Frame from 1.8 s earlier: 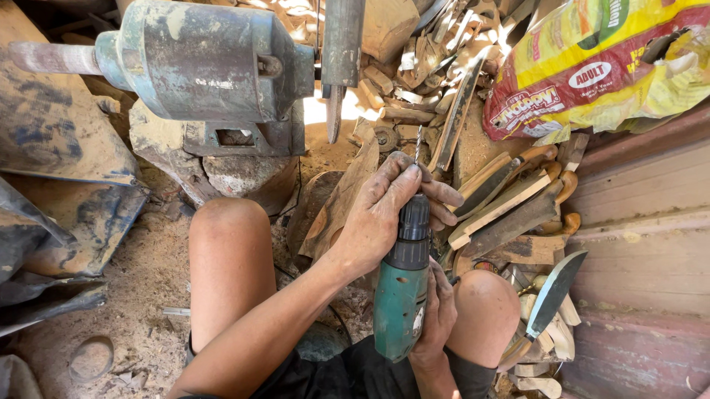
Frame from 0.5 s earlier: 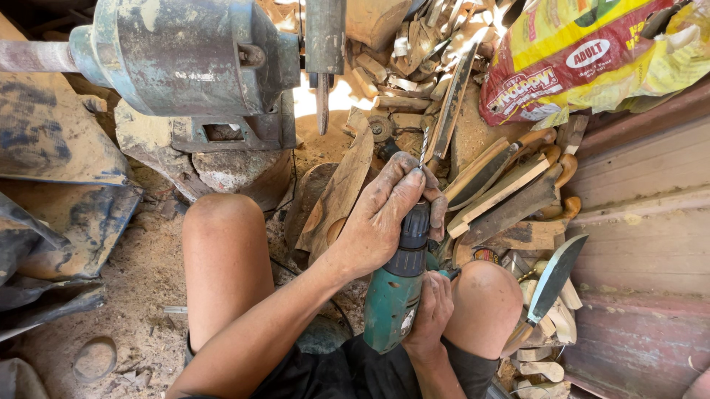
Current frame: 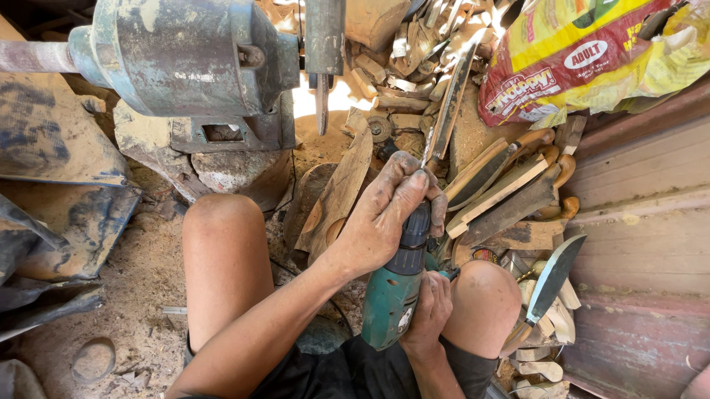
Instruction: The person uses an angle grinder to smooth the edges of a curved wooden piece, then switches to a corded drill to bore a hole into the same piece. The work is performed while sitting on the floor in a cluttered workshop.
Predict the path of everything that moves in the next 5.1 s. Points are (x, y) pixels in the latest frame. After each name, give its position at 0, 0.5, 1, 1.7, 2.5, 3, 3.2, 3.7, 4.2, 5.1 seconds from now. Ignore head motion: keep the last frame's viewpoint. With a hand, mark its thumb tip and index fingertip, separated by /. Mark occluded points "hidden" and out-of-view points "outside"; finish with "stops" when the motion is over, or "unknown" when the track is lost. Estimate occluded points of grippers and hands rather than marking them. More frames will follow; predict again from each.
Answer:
teal corded drill with bit: (398, 278) (398, 277) (401, 269) (398, 280) (404, 294) (404, 296) (404, 295) (404, 293) (405, 281) (389, 264)
left hand: (419, 176)/(422, 187) (414, 162)/(424, 179) (386, 143)/(398, 164) (416, 158)/(426, 182) (444, 193)/(457, 219) (444, 195)/(458, 217) (446, 197)/(457, 217) (455, 211)/(456, 210) (460, 256)/(448, 233) (434, 242)/(431, 236)
right hand: (383, 297)/(425, 272) (387, 296)/(425, 272) (400, 280)/(434, 253) (387, 301)/(430, 269) (389, 303)/(428, 288) (389, 300)/(427, 285) (390, 301)/(428, 286) (391, 300)/(431, 283) (394, 293)/(433, 274) (435, 298)/(438, 254)

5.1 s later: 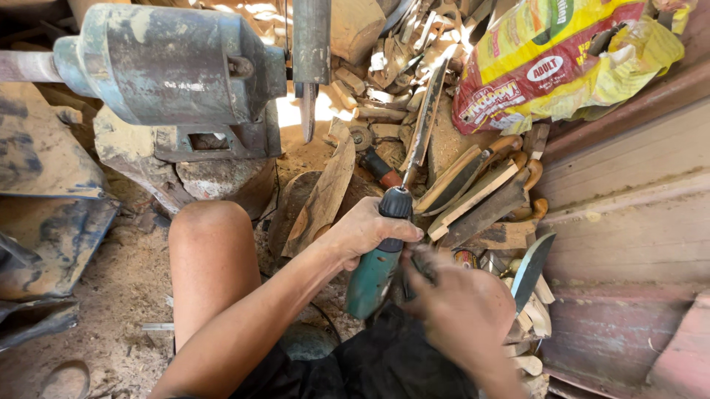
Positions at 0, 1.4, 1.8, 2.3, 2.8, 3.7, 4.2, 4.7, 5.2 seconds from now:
teal corded drill with bit: (377, 264) (384, 242) (411, 244) (440, 258) (402, 281) (301, 214) (305, 207) (314, 210) (315, 201)
curved wooden piece with semicircular notches: (325, 197) (325, 197) (328, 192) (318, 203) (166, 63) (200, 11) (193, 8) stops
left hand: (419, 239)/(416, 235) (383, 174)/(394, 194) (327, 234)/(284, 207) (290, 243)/(275, 212) (53, 170)/(54, 121) (112, 70)/(104, 60) (123, 78)/(111, 58) (126, 76)/(115, 59) (133, 77)/(119, 58)
right hand: (422, 295)/(423, 251) (373, 301)/(383, 254) (384, 273)/(393, 255) (408, 293)/(416, 267) (352, 300)/(354, 250) (285, 249)/(290, 214) (287, 249)/(292, 206) (297, 244)/(299, 221) (300, 238)/(302, 197)

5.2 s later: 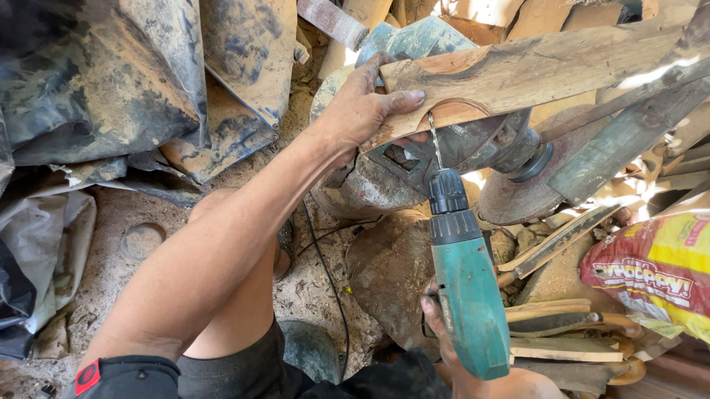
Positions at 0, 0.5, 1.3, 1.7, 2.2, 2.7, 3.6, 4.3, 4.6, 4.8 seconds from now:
teal corded drill with bit: (466, 282) (472, 282) (443, 284) (441, 283) (434, 277) (427, 272) (422, 266) (432, 288) (426, 268) (429, 270)
left hand: (422, 94)/(411, 65) (421, 95)/(406, 62) (422, 95)/(408, 62) (424, 97)/(409, 62) (425, 100)/(409, 63) (424, 101)/(400, 59) (420, 95)/(398, 61) (417, 82)/(394, 46) (417, 85)/(397, 49) (417, 86)/(396, 51)
right hand: (427, 300)/(456, 269) (432, 304)/(452, 279) (410, 293)/(438, 266) (408, 292)/(431, 272) (402, 290)/(422, 278) (396, 288)/(451, 280) (419, 287)/(433, 262) (426, 304)/(443, 283) (415, 286)/(440, 262) (410, 287)/(441, 261)

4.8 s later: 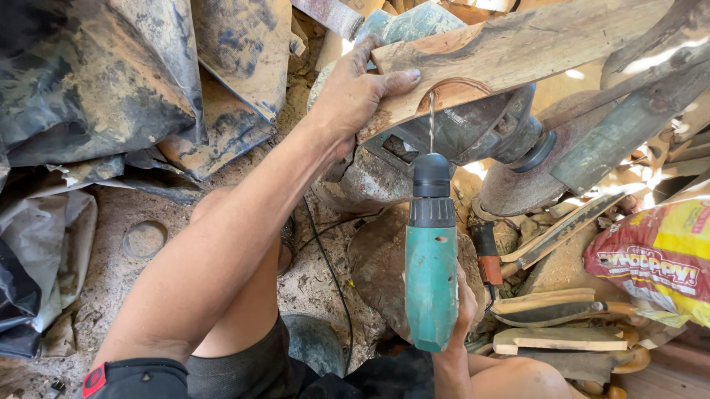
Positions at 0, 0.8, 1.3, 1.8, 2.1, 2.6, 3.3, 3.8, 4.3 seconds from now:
teal corded drill with bit: (430, 263) (427, 252) (426, 247) (422, 240) (421, 235) (422, 235) (418, 260) (436, 284) (441, 270)
curved wooden piece with semicircular notches: (511, 50) (516, 52) (519, 54) (518, 57) (518, 57) (520, 60) (530, 70) (511, 46) (514, 57)
left hand: (414, 75)/(393, 39) (421, 85)/(391, 41) (421, 87)/(387, 44) (418, 84)/(386, 47) (417, 84)/(402, 53) (414, 86)/(391, 53) (420, 88)/(406, 58) (412, 65)/(398, 32) (409, 79)/(384, 40)
right hand: (411, 280)/(443, 253) (414, 269)/(432, 249) (422, 269)/(446, 240) (414, 263)/(445, 225) (413, 258)/(444, 217) (413, 265)/(446, 224) (416, 280)/(454, 246) (461, 296)/(452, 269) (408, 285)/(428, 273)

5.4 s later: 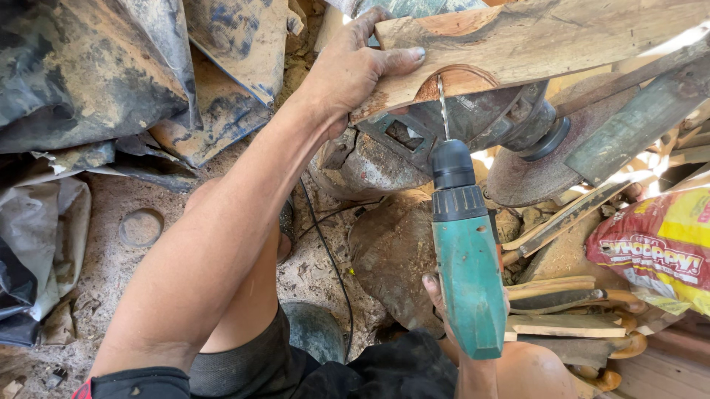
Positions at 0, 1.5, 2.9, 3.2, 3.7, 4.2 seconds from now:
teal corded drill with bit: (466, 260) (438, 253) (431, 239) (428, 237) (441, 283) (449, 273)
curved wooden piece with semicircular notches: (522, 39) (526, 37) (525, 37) (527, 37) outside (532, 52)
left hand: (419, 57)/(402, 11) (424, 57)/(409, 14) (423, 59)/(407, 22) (419, 56)/(405, 19) (418, 27)/outside (420, 61)/(402, 25)
right hand: (424, 277)/(445, 261) (437, 274)/(466, 245) (427, 263)/(454, 225) (421, 262)/(452, 224) (444, 291)/(475, 271) (468, 286)/(457, 267)

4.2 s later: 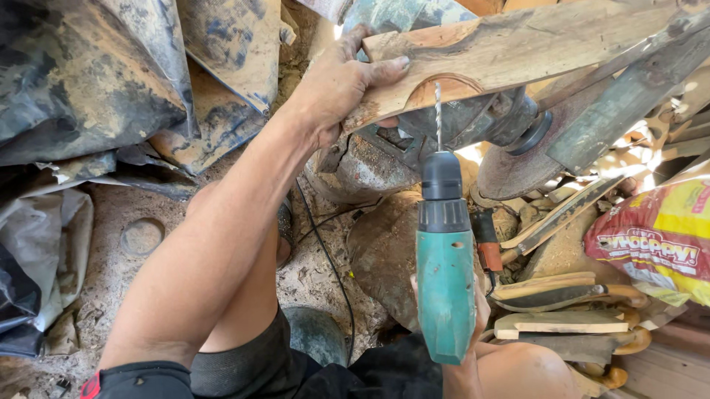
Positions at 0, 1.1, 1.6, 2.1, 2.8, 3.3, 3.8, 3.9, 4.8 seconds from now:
teal corded drill with bit: (445, 269) (440, 260) (440, 263) (442, 264) (457, 262) (453, 262) (452, 261) (454, 261) (462, 262)
left hand: (404, 62)/(387, 29) (409, 65)/(399, 34) (409, 63)/(403, 36) (408, 60)/(406, 46) (407, 61)/(404, 43) (407, 59)/(402, 45) stops
right hand: (464, 281)/(453, 263) (416, 277)/(437, 256) (465, 270)/(438, 255) (417, 275)/(438, 257) (416, 275)/(445, 255) (415, 274)/(440, 260) (417, 273)/(438, 262) (418, 273)/(439, 260) (423, 282)/(450, 255)

